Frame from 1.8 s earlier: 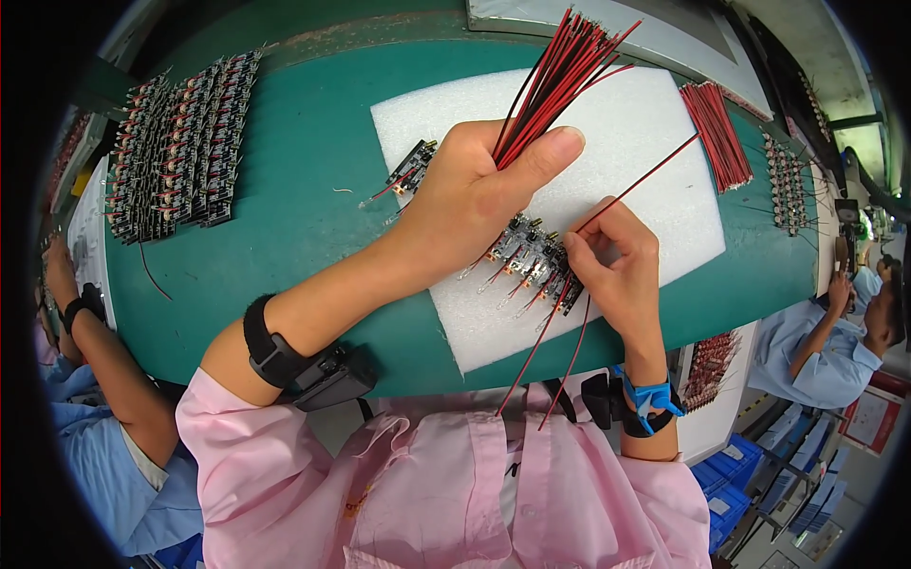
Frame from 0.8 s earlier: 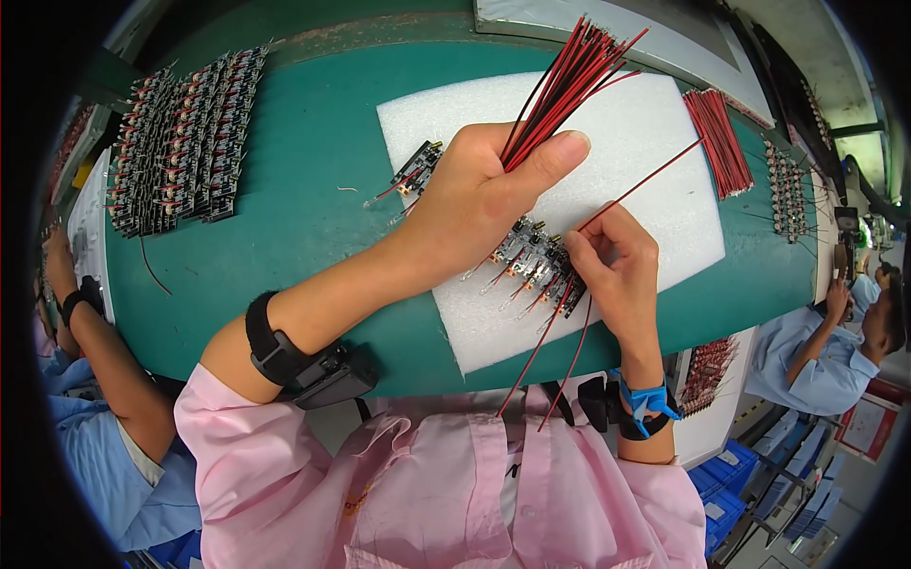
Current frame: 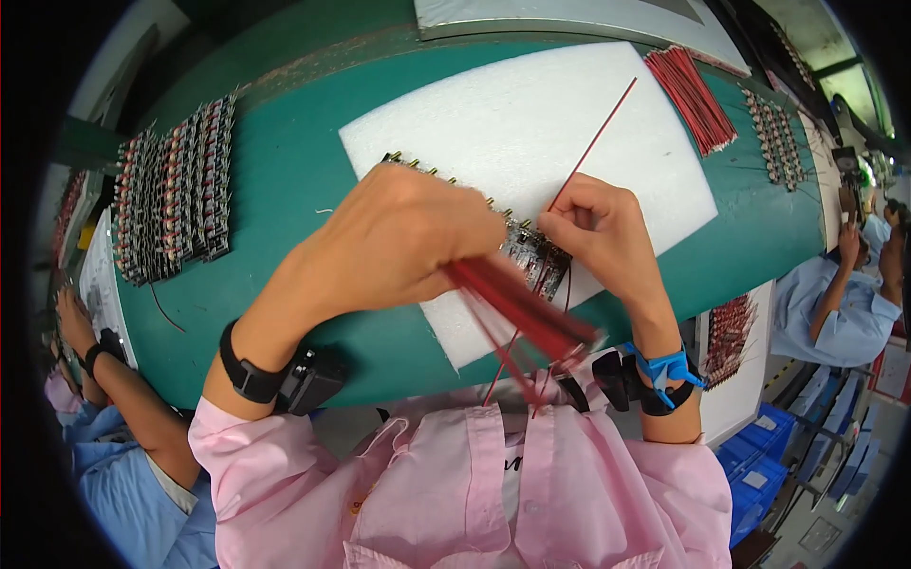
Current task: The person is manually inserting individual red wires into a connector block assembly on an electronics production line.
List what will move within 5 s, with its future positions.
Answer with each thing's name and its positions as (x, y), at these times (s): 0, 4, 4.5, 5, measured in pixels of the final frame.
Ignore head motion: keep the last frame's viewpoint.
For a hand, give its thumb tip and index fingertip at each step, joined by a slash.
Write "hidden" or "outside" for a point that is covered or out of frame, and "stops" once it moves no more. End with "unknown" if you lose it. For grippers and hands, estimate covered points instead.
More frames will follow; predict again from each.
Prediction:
bundle of red and black wires: (498, 289) (441, 332) (436, 332) (433, 310)
single red wire: (589, 145) (576, 158) (556, 170) (579, 160)
left hand: (491, 275)/(468, 255) (396, 309)/(416, 308) (398, 309)/(417, 309) (415, 288)/(431, 282)

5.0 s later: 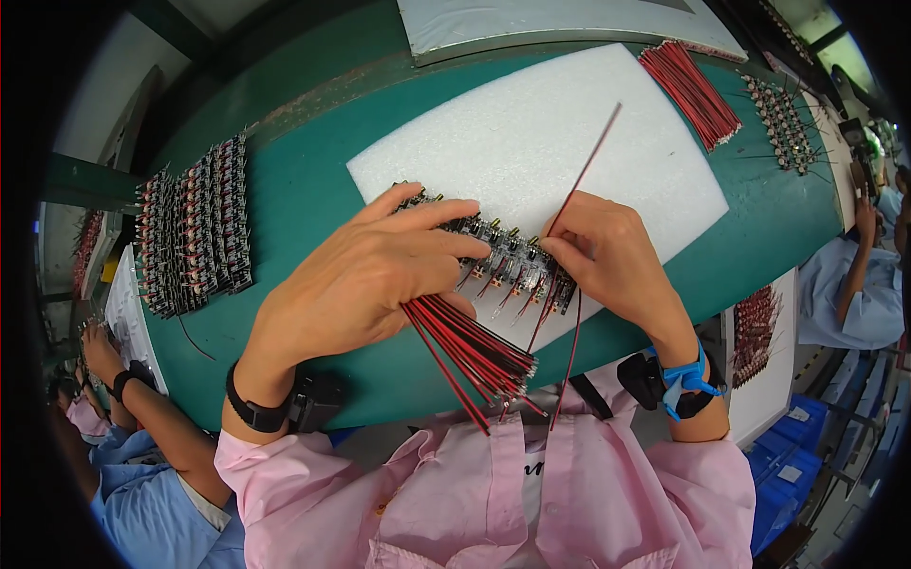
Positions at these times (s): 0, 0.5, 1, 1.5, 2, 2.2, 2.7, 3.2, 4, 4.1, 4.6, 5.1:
bundle of red and black wires: (450, 330) (473, 197) (490, 220) (367, 182) (199, 262) (180, 302) (265, 286) (352, 252) (482, 342) (483, 343) (497, 341) (504, 340)
single red wire: (584, 171) (633, 167) (595, 188) (596, 168) (600, 172) (597, 172) (597, 167) (600, 165) (605, 181) (605, 181) (597, 177) (593, 177)
left hand: (431, 310)/(446, 304) (505, 239)/(497, 244) (520, 264)/(512, 258) (428, 206)/(421, 248) (221, 250)/(266, 286) (211, 272)/(254, 303) (309, 261)/(315, 298) (407, 241)/(373, 259) (483, 327)/(445, 306) (484, 328)/(447, 309) (493, 325)/(458, 309) (481, 323)/(464, 309)
right hand: (553, 244)/(557, 236) (538, 233)/(541, 228) (546, 241)/(542, 239) (562, 237)/(567, 238) (556, 238)/(563, 238) (555, 236)/(563, 236) (550, 234)/(557, 232) (550, 235)/(557, 231) (556, 236)/(565, 236) (557, 234)/(567, 237) stops

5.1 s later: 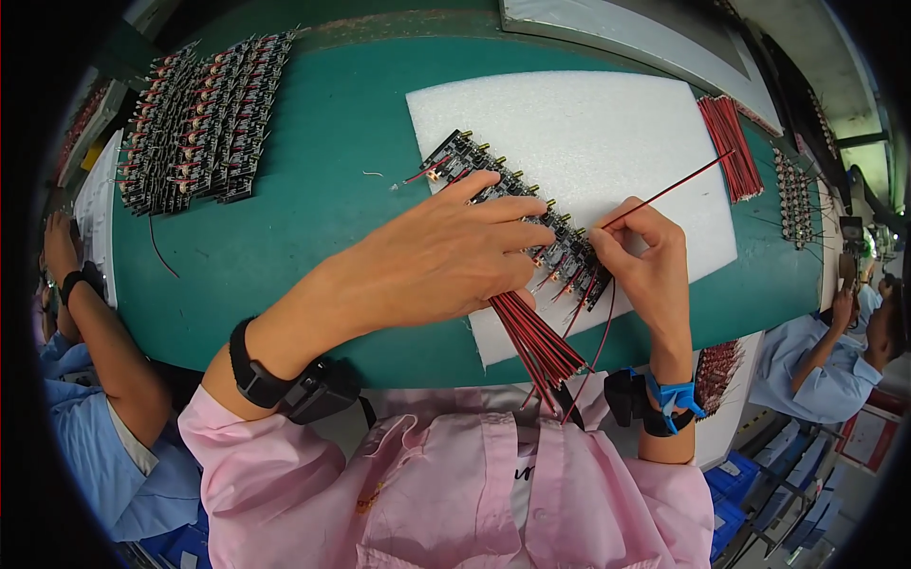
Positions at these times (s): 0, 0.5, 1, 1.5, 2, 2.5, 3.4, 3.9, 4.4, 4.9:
bundle of red and black wires: (524, 324) (523, 327) (423, 116) (579, 102) (566, 110) (560, 102) (602, 150) (587, 112) stops
single red wire: (665, 191) (663, 205) (603, 268) (533, 333) stops
single red wire: hidden hidden hidden hidden (588, 110) (579, 131) (673, 162) (641, 155) stops
left hand: (502, 301)/(491, 282) (507, 306)/(488, 283) (488, 179)/(465, 188) (610, 91)/(628, 143) (600, 122)/(593, 158) (606, 122)/(584, 156) (609, 205)/(592, 208) (599, 160)/(554, 180) (611, 149)/(556, 182) (607, 150)/(543, 180)
right hand: (599, 234)/(605, 237) (600, 241)/(605, 238) (600, 255)/(601, 243) (606, 186)/(602, 197) (594, 169)/(594, 189) (615, 173)/(621, 174) (626, 193)/(616, 199) (585, 214)/(594, 222) stops

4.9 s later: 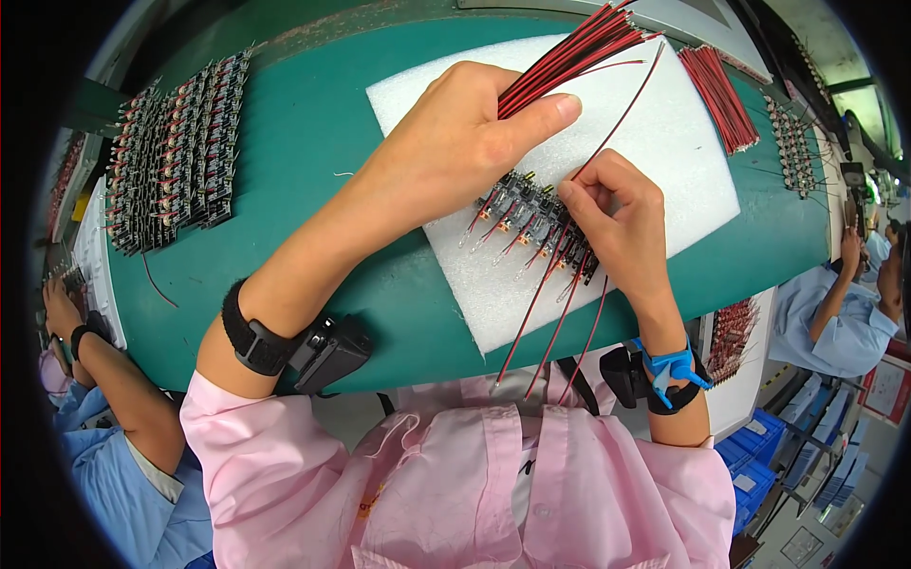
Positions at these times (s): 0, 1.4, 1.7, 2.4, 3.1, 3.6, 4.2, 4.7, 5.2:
bundle of red and black wires: (548, 74) (528, 56) (529, 55) (481, 7) (467, 318) (462, 311) (464, 311) (472, 312) (481, 308)
single red wire: (623, 114) (579, 116) (586, 107) (584, 105) (570, 101) (557, 100) (574, 96) (595, 98) (585, 95)
left hand: (575, 109)/(514, 151) (568, 97)/(497, 134) (570, 91)/(497, 133) (536, 46)/(472, 108) (432, 292)/(439, 275) (434, 286)/(437, 265) (425, 265)/(455, 263) (423, 277)/(445, 274) (445, 276)/(455, 259)

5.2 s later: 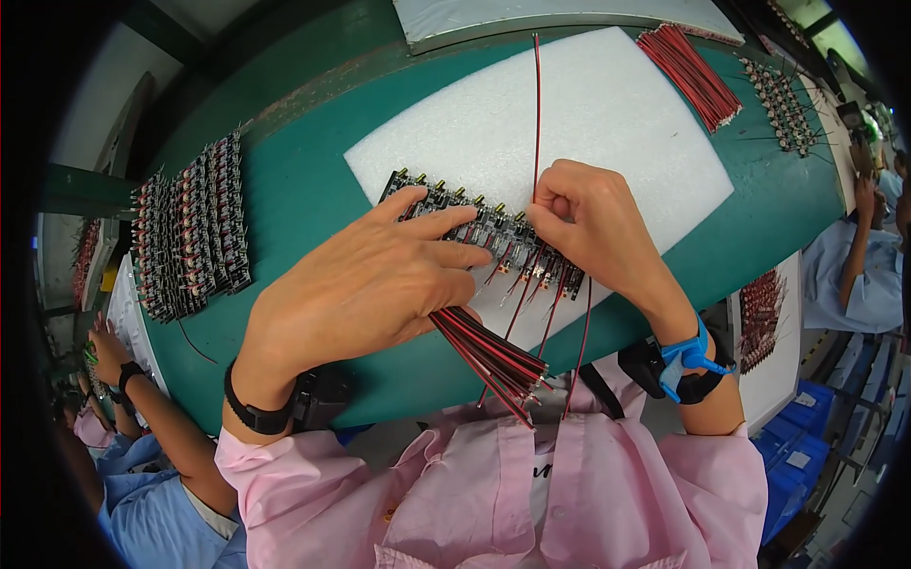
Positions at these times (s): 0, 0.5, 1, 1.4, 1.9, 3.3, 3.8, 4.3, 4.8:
bundle of red and black wires: (473, 339) (484, 344) (156, 135) (470, 100) (465, 99) (479, 131) (454, 120) stops
single red wire: (538, 117) (534, 130) (513, 332) stops
single red wire: hidden hidden hidden hidden (575, 41) (566, 75) (562, 64) stops
left hand: (436, 314)/(443, 299) (422, 316)/(438, 305) (260, 187)/(273, 205) (495, 74)/(542, 105) (503, 114)/(507, 143) (502, 174)/(491, 182) (500, 161)/(498, 171) (498, 155)/(505, 164) (503, 161)/(498, 167)
right hand: (536, 210)/(550, 208) (539, 217)/(549, 210) (556, 233)/(545, 226) (528, 163)/(532, 168) (539, 117)/(533, 130) (515, 162)/(522, 164) (521, 141)/(526, 154) (518, 126)/(524, 147) (511, 132)/(514, 145)

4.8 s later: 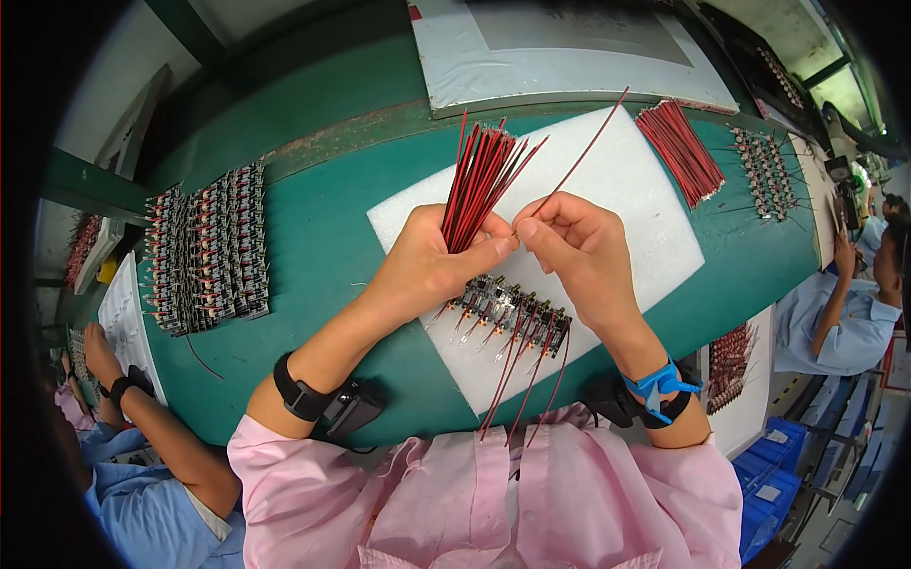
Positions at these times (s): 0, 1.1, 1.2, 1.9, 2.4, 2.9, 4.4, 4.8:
bundle of red and black wires: (473, 199) (375, 141) (376, 143) (375, 139) (374, 137) (404, 144) (495, 222) (494, 223)
single red wire: (576, 164) (473, 235) (473, 237) (473, 239) (470, 241) (558, 192) (557, 208) (559, 206)
left hand: (512, 244)/(507, 244) (445, 159)/(454, 161) (445, 161)/(453, 161) (442, 160)/(455, 166) (441, 158)/(453, 171) (461, 176)/(466, 187) (489, 257)/(475, 251) (488, 257)/(472, 250)
right hand: (522, 222)/(522, 231) (500, 314)/(516, 315) (499, 314)/(515, 315) (499, 323)/(516, 324) (497, 328)/(514, 327) (516, 283)/(527, 292) (529, 275)/(538, 274) (528, 273)/(539, 275)

